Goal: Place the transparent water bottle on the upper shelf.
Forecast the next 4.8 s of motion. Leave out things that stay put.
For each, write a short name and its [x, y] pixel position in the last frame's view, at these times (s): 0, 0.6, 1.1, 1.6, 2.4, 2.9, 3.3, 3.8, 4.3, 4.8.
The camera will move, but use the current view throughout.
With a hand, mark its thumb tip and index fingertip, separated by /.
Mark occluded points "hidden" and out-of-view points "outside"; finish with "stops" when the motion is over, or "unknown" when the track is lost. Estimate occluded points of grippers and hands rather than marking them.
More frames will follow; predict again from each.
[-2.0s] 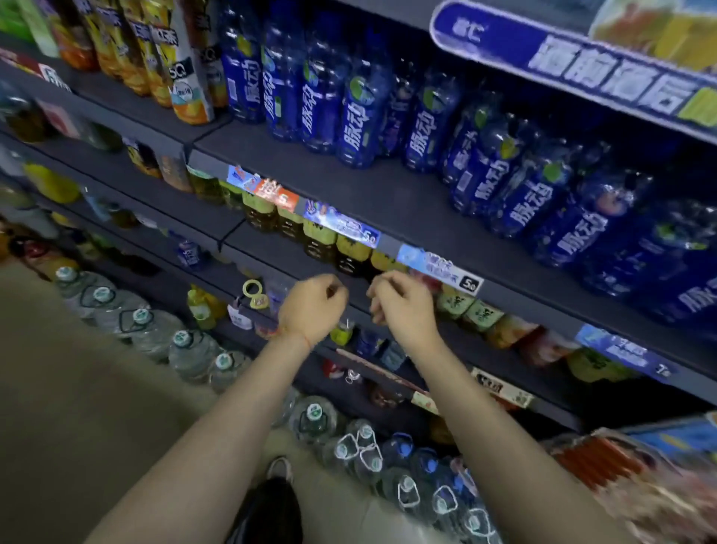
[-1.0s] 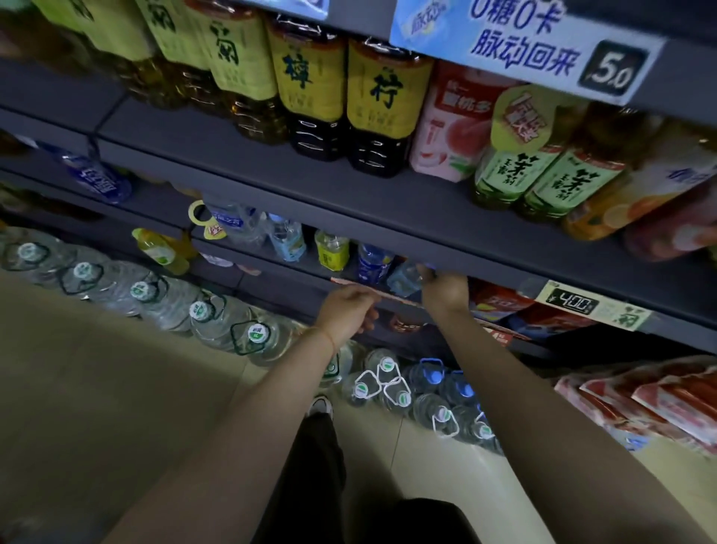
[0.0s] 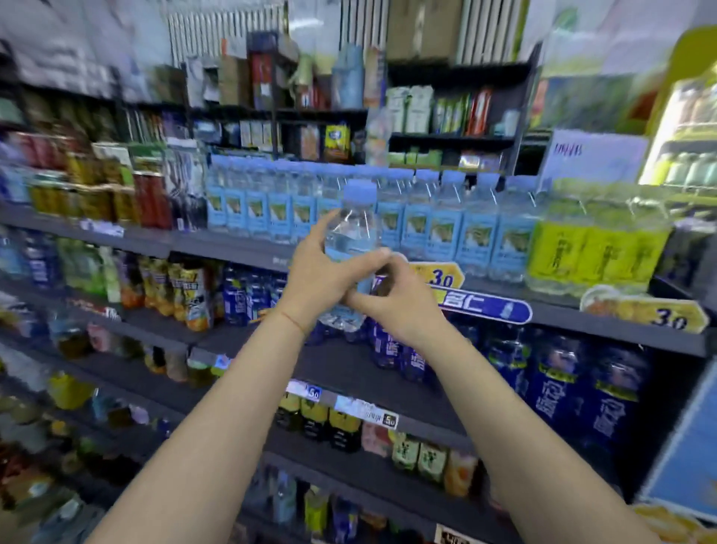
clear water bottle with light blue label: [350, 256] [379, 213] [374, 216] hidden hidden hidden hidden hidden [382, 210] [382, 210]
clear water bottle with light blue label: [283, 497] [283, 497] [283, 497] [282, 496] [279, 494] [271, 522] [285, 492] [362, 264] [411, 204] [409, 211]
left hand: [386, 246]/[356, 219] [357, 261]/[350, 263] [354, 269]/[346, 271] [293, 467]/[284, 484] [254, 500]/[255, 517] [260, 527]/[255, 506] [313, 478]/[304, 468] [398, 276]/[379, 236] [386, 251]/[385, 235] [393, 239]/[392, 223]
right hand: [340, 293]/[358, 273] [366, 227]/[388, 236] [374, 225]/[379, 212] [317, 467]/[315, 479] [277, 489]/[299, 482] [280, 500]/[289, 507] [306, 430]/[308, 454] [349, 295]/[366, 264] [391, 217]/[423, 198] [402, 225]/[429, 212]

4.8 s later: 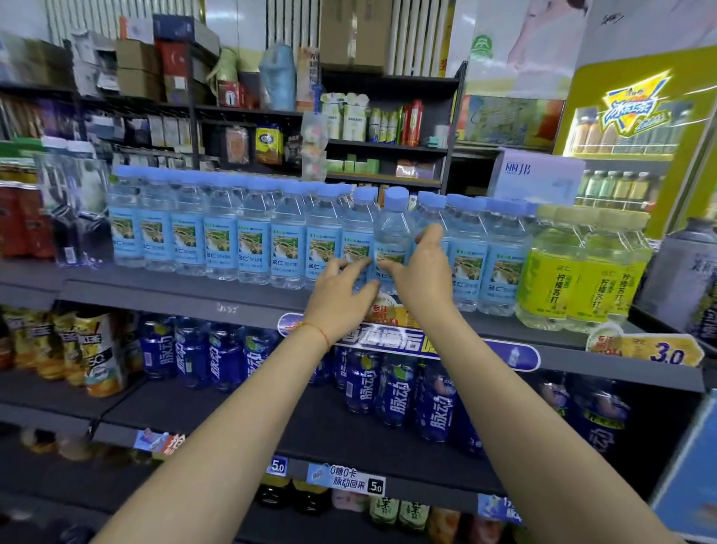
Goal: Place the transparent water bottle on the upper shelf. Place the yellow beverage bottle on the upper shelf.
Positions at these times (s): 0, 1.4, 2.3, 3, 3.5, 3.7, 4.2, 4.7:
yellow beverage bottle: outside outside outside outside outside outside outside [367, 461]
left hand: [375, 275]/[369, 254] [373, 270]/[369, 225] [350, 286]/[350, 262] outside outside outside outside [422, 473]/[411, 466]
right hand: [384, 257]/[417, 242] [391, 249]/[389, 194] [382, 279]/[381, 261] outside outside outside outside [386, 532]/[392, 479]

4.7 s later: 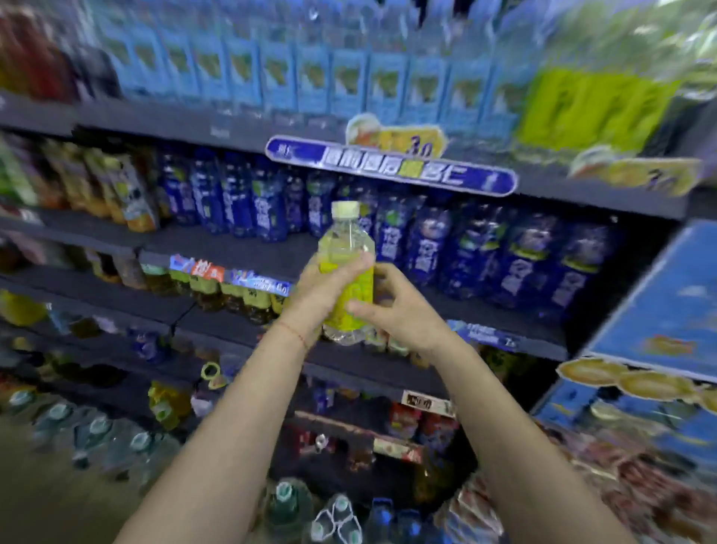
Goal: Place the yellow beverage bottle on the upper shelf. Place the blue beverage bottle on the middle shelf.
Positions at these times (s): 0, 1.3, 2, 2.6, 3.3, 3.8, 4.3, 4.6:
yellow beverage bottle: [345, 275] [637, 101] hidden hidden hidden hidden hidden hidden
blue beverage bottle: [323, 395] [323, 395] [323, 395] [321, 399] [287, 409] [253, 356] [274, 94] [284, 158]
left hand: [376, 263]/[369, 260] [621, 156]/[579, 122] [365, 343]/[360, 359] [292, 406]/[295, 420] [278, 421]/[270, 406] [273, 333]/[272, 331] [291, 78]/[292, 68] [299, 188]/[296, 142]
right hand: [344, 304]/[357, 277] [645, 124]/[673, 101] [395, 343]/[401, 356] [308, 401]/[322, 403] [274, 385]/[286, 401] [276, 289]/[272, 323] [254, 152]/[288, 124] [253, 205]/[275, 155]

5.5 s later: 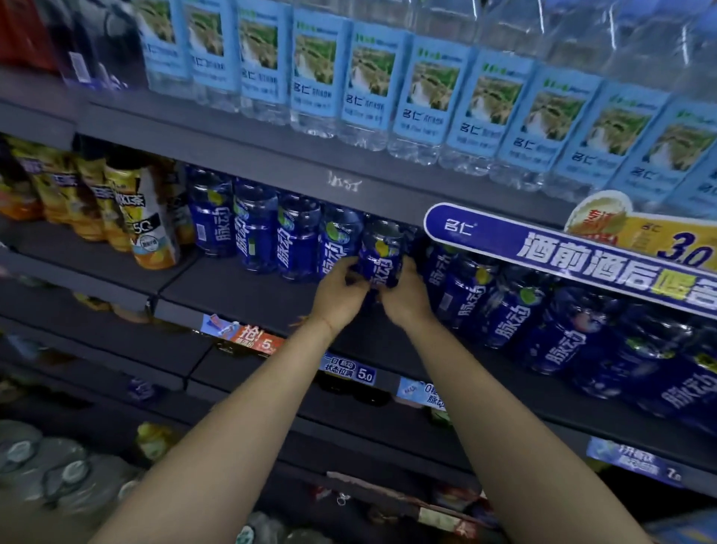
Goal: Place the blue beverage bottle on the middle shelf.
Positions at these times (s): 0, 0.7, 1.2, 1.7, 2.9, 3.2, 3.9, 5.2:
blue beverage bottle: [141, 389] [141, 389] [141, 389] [141, 389] [154, 428] [208, 429] [485, 339] [425, 280]
left hand: [364, 284]/[361, 262] [263, 473]/[269, 482] [195, 472]/[200, 474] [129, 405]/[124, 395] [161, 418]/[154, 411] [220, 420]/[211, 410] [516, 391]/[478, 344] [387, 332]/[404, 323]
right hand: [376, 287]/[391, 262] [304, 445]/[298, 457] [241, 466]/[237, 474] [149, 403]/[146, 383] [137, 465]/[158, 427] [185, 483]/[216, 424] [452, 369]/[478, 331] [435, 375]/[426, 365]

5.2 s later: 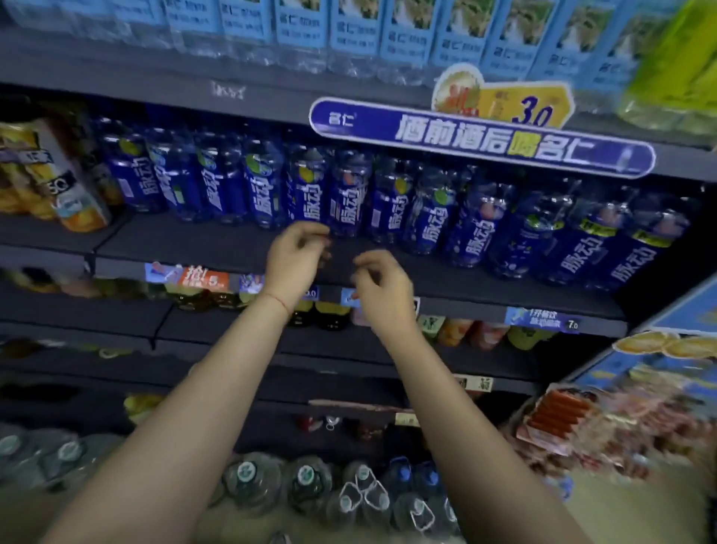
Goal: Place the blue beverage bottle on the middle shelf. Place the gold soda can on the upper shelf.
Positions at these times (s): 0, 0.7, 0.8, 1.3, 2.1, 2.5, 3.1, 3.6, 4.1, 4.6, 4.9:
left hand: [317, 244]/[330, 233] [292, 417]/[304, 420] [230, 424]/[247, 426] outside outside outside outside outside outside outside outside
right hand: [363, 273]/[353, 265] [361, 416]/[346, 423] [302, 416]/[285, 426] outside outside outside outside outside outside outside outside

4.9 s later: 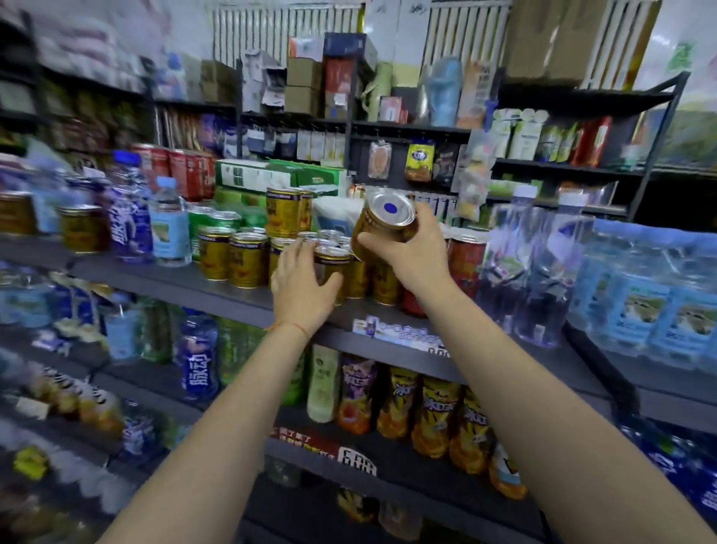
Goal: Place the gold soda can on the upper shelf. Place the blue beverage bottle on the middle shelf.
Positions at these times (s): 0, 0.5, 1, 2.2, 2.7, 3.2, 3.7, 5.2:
gold soda can: [382, 227] [324, 204] [317, 213] stops
blue beverage bottle with peach label: [198, 353] [198, 353] [198, 353] [198, 353] [195, 349] [188, 371] [391, 535] [596, 470]
left hand: [336, 270]/[313, 242] [325, 273]/[315, 243] [325, 274]/[314, 245] [219, 451]/[222, 470] [177, 379]/[168, 355] [201, 405]/[194, 378] outside/[394, 515] outside
right hand: [359, 236]/[393, 208] [307, 204]/[335, 189] [298, 207]/[330, 194] [289, 431]/[275, 437] [181, 354]/[211, 341] [156, 380]/[185, 367] [370, 528]/[390, 510] [538, 524]/[538, 523]

